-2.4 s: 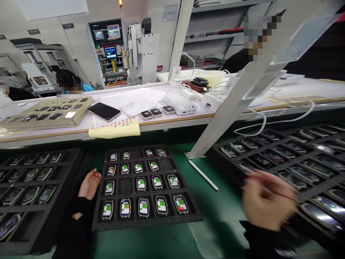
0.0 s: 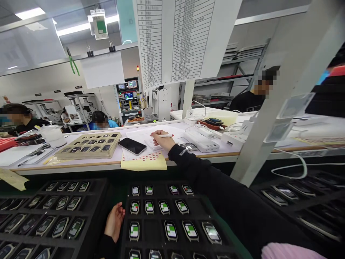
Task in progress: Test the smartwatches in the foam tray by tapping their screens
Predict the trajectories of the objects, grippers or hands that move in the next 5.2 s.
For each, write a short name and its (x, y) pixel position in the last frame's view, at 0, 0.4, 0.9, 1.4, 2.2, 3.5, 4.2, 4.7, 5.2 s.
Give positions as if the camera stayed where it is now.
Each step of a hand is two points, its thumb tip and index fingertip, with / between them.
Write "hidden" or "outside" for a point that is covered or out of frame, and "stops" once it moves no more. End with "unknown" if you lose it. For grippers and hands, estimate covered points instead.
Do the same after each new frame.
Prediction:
white pen with red tip: (163, 136) (163, 130) (161, 131) (161, 131) (160, 131) (163, 131) (155, 136) stops

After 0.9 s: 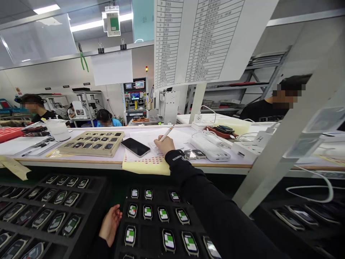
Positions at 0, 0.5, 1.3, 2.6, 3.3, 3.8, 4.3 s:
white pen with red tip: (167, 134) (166, 134) (166, 134) (169, 134) (160, 139) stops

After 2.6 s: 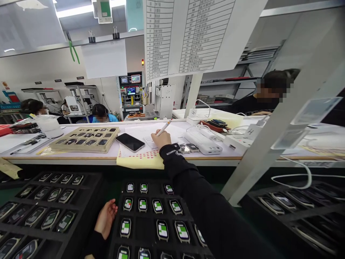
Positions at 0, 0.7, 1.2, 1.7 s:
white pen with red tip: (163, 129) (154, 134) stops
right hand: (151, 133)/(154, 137) (151, 134)/(151, 131) (146, 135)/(151, 136) (147, 134)/(149, 133)

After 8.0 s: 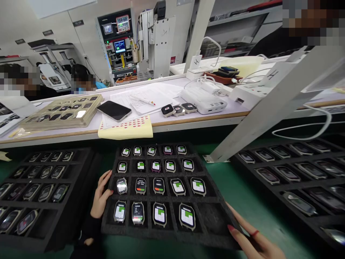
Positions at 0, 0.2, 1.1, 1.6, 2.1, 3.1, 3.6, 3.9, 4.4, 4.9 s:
silver smartwatch with green test screen: (122, 186) (122, 186) (122, 186) (122, 185) (140, 194) (159, 212) (161, 216) (162, 216) (160, 212) (153, 210)
left hand: (111, 188)/(113, 172) (112, 185)/(114, 172) (122, 192)/(125, 185) (123, 191)/(126, 187) (139, 205)/(144, 185) (160, 226)/(163, 198) (167, 235)/(166, 199) (166, 235)/(165, 197) (164, 228)/(161, 193) (148, 212)/(158, 194)
right hand: (229, 223)/(223, 206) (233, 216)/(224, 196) (163, 208)/(147, 198) (169, 214)/(152, 209) (162, 215)/(151, 197) (170, 216)/(169, 216) (170, 219)/(171, 224) (170, 218)/(168, 222) (175, 232)/(163, 227) (171, 225)/(163, 208)

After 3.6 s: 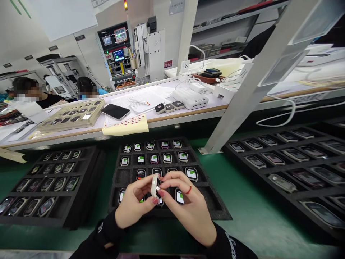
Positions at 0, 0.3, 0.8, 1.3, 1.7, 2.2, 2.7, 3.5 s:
silver smartwatch with green test screen: (155, 187) (156, 187) (154, 185) (149, 184) (151, 186) (154, 190) (119, 172) (125, 178)
left hand: (159, 199)/(159, 175) (158, 199)/(158, 174) (158, 196)/(156, 173) (144, 184)/(154, 175) (149, 192)/(152, 174) (155, 200)/(155, 176) (123, 176)/(122, 165) (123, 182)/(128, 171)
right hand: (161, 187)/(161, 189) (161, 187)/(159, 188) (164, 195)/(154, 188) (162, 193)/(155, 179) (160, 187)/(159, 185) (158, 186)/(155, 188) (173, 184)/(164, 178) (143, 211)/(133, 199)

